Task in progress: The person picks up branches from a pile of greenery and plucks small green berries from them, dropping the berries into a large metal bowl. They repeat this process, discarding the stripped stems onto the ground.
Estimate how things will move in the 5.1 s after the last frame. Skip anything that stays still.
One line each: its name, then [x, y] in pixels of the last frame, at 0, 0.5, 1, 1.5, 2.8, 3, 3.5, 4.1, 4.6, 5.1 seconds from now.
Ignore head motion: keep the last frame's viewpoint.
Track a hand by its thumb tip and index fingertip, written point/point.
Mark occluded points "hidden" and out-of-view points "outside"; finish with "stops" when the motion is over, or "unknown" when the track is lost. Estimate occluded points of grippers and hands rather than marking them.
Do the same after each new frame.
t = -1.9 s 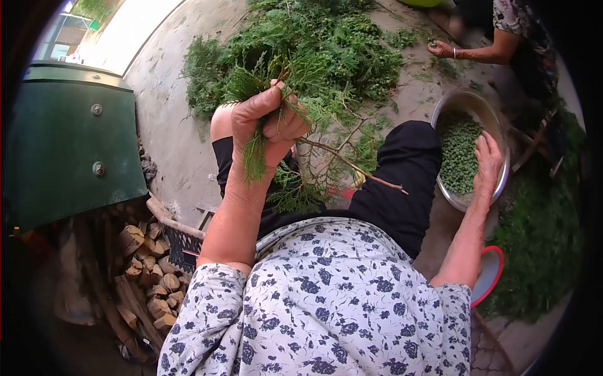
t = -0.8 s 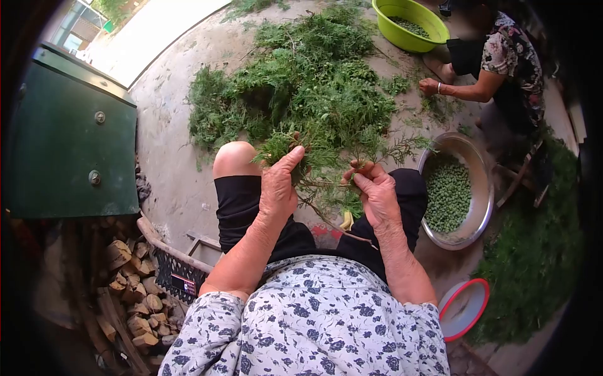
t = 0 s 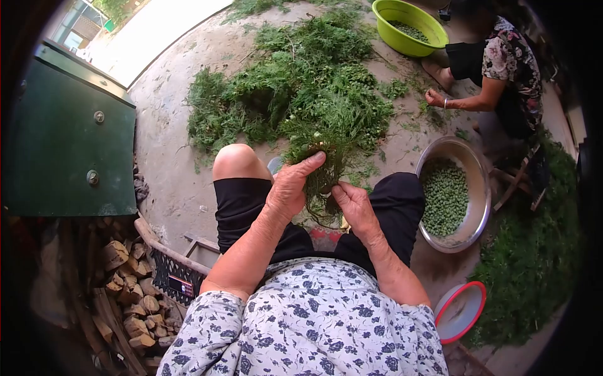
green cypress branch: [322, 171] [322, 181] [333, 192] [334, 195] [336, 201] [336, 203] [337, 202] [328, 195] [331, 195] [333, 198]
handful of small green berries: hidden hidden hidden hidden [363, 175] [363, 181] [363, 185] [364, 190] [369, 192] [365, 187]
left hand: [322, 156]/[326, 149] [324, 156]/[324, 151] [340, 174]/[339, 175] [341, 182]/[341, 185] [341, 187]/[343, 193] [340, 185]/[341, 192] [341, 188]/[342, 195] [319, 172]/[322, 175] [330, 173]/[335, 173] [335, 182]/[340, 180]
right hand: [332, 188]/[328, 192] [347, 184]/[341, 186] [346, 183]/[352, 172] [363, 181]/[361, 171] [372, 166]/[362, 174] [371, 167]/[361, 170] [354, 177]/[353, 183] [368, 172]/[358, 181] [370, 173]/[363, 173] [373, 167]/[358, 168]

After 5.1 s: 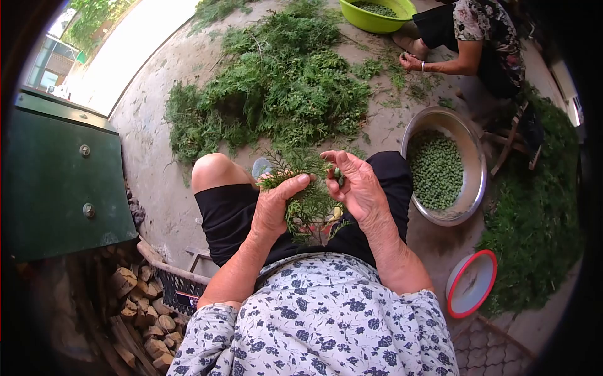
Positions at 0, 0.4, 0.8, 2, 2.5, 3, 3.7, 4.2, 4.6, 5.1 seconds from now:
green cypress branch: [306, 193] [313, 196] [309, 193] [295, 165] [296, 156] [297, 156] [301, 163] [297, 158] [289, 159] [280, 165]
left hand: [304, 176]/[311, 173] [312, 183]/[311, 178] [300, 174]/[309, 176] [257, 118]/[268, 122] [263, 96]/[268, 103] [250, 94]/[264, 99] [296, 179]/[294, 154] [302, 177]/[299, 147] [290, 162]/[295, 150] [278, 164]/[284, 157]
right hand: [343, 152]/[329, 157] [347, 149]/[340, 157] [334, 166]/[325, 158] [411, 151]/[405, 145] [311, 187]/[305, 175] [349, 155]/[330, 161] [356, 148]/[336, 148] [341, 145]/[322, 148] [308, 163]/[306, 172] [313, 162]/[312, 158]

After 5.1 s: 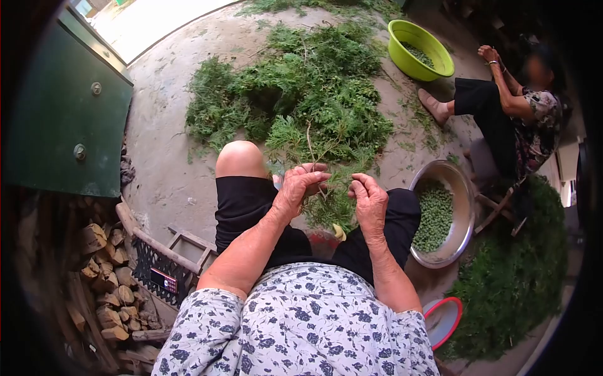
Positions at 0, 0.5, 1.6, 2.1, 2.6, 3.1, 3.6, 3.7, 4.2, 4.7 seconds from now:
green cypress branch: [320, 174] [310, 175] [341, 160] [337, 124] hidden hidden hidden hidden hidden hidden
left hand: [322, 173]/[324, 167] [304, 160]/[311, 160] [320, 120]/[325, 124] [298, 64]/[298, 63] [280, 56]/[280, 56] [286, 54]/[287, 55] [284, 56]/[282, 59] [282, 60]/[280, 62] [283, 70]/[284, 72] [291, 65]/[293, 66]
right hand: [355, 180]/[353, 177] [324, 198]/[333, 177] [363, 177]/[370, 177] [356, 106]/[359, 111] [346, 92]/[344, 90] [356, 188]/[355, 187] [304, 172]/[303, 163] [305, 172]/[303, 164] [314, 199]/[312, 198] [306, 170]/[304, 166]

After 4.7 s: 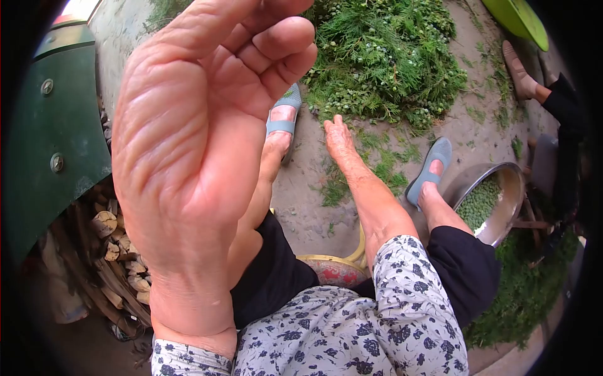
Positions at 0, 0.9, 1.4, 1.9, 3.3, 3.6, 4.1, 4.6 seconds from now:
cypress branch with pale berries: hidden [385, 61] [385, 61] [383, 45] hidden hidden hidden hidden
left hand: outside outside outside outside [460, 35]/[455, 36] [499, 93]/[488, 80] [531, 86]/[527, 86] [478, 7]/[483, 21]
right hand: [332, 134]/[328, 127] [381, 111]/[380, 114] [402, 138]/[407, 126] [371, 80]/[373, 71] [557, 159]/[563, 124] [556, 146]/[559, 132] [552, 169]/[547, 127] [518, 187]/[503, 151]

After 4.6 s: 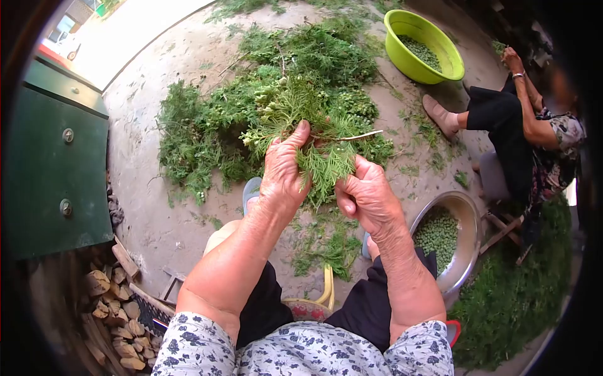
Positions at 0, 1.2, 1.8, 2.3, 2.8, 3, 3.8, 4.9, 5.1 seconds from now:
cypress branch with pale berries: [311, 132] [327, 134] [340, 144] [339, 141] [327, 151] [327, 149] [329, 146] [342, 151] [340, 150]
handful of small green berries: hidden hidden hidden [378, 183] [407, 145] [400, 156] [368, 153] hidden hidden
left hand: [300, 118]/[313, 119] [338, 142]/[335, 138] [347, 159]/[343, 149] [346, 155]/[345, 144] [318, 132]/[324, 140] [316, 131]/[321, 146] [351, 153]/[350, 147] [335, 143]/[339, 152] [327, 139]/[331, 160]
right hand: [334, 174]/[327, 166] [384, 136]/[380, 131] [414, 128]/[415, 129] [371, 151]/[360, 152] [425, 131]/[414, 133] [416, 133]/[402, 136] [363, 157]/[357, 137] [380, 138]/[375, 145] [379, 142]/[375, 150]

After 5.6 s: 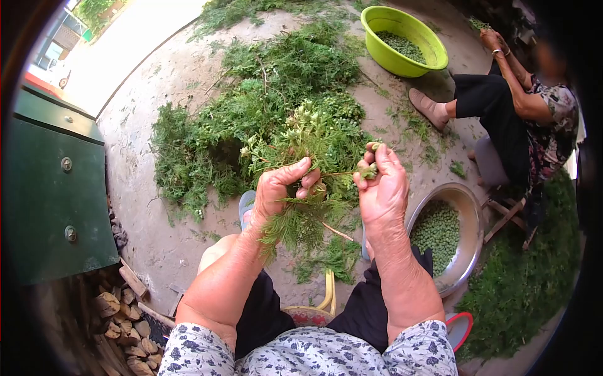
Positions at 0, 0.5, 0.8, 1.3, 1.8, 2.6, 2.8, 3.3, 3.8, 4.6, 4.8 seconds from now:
cypress branch with pale berries: [301, 169] [292, 156] [299, 158] [307, 163] [299, 156] [274, 155] [276, 161] [288, 153] [302, 167] [309, 175] [303, 174]
handful of small green berries: [369, 171] [381, 160] [375, 164] [366, 170] [357, 176] [343, 179] [340, 180] [349, 174] [359, 174] [373, 174] [376, 173]
left hand: [300, 153]/[301, 181] [316, 159]/[317, 167] [313, 157]/[314, 153] [322, 169]/[321, 162] [309, 158]/[310, 154] [307, 159]/[291, 138] [297, 153]/[284, 137] [308, 152]/[306, 148] [316, 163]/[312, 157] [303, 183]/[307, 157] [289, 181]/[296, 154]
right hand: [386, 144]/[372, 147] [395, 138]/[386, 132] [346, 159]/[341, 155] [334, 166]/[334, 144] [349, 148]/[347, 139] [324, 166]/[321, 164] [335, 156]/[330, 152] [364, 147]/[349, 147] [338, 153]/[331, 151] [337, 158]/[333, 152] [374, 139]/[368, 135]

